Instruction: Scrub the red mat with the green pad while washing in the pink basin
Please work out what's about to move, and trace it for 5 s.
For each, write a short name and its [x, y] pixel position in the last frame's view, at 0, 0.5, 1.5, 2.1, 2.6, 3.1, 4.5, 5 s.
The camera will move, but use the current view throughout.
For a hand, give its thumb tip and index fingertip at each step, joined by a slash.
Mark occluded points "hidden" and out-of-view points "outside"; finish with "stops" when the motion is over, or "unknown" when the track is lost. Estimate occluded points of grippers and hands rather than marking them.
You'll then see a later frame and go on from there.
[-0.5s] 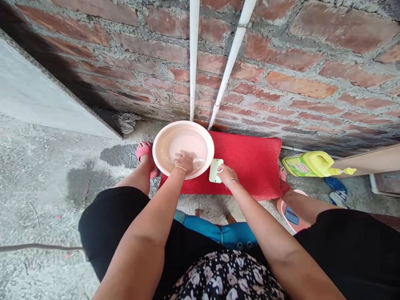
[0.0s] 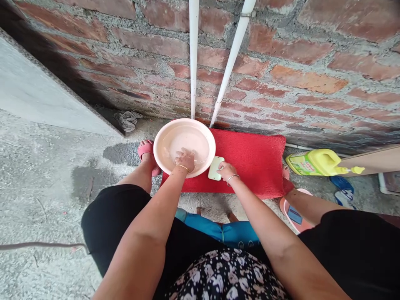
light green scrub pad: [216, 168] [234, 164] [230, 176] [237, 178] [231, 193] [228, 163] [267, 149] [236, 134]
left hand: [192, 164]/[193, 151] [197, 163]/[193, 150] [192, 169]/[196, 163] [198, 185]/[201, 169] [232, 202]/[233, 179] [230, 170]/[220, 160] [269, 156]/[261, 144] [246, 138]/[232, 132]
right hand: [217, 172]/[219, 170] [225, 168]/[234, 165] [233, 185]/[233, 177] [241, 190]/[240, 181] [231, 199]/[230, 190] [256, 177]/[258, 178] [254, 178]/[255, 176] [253, 178]/[253, 177]

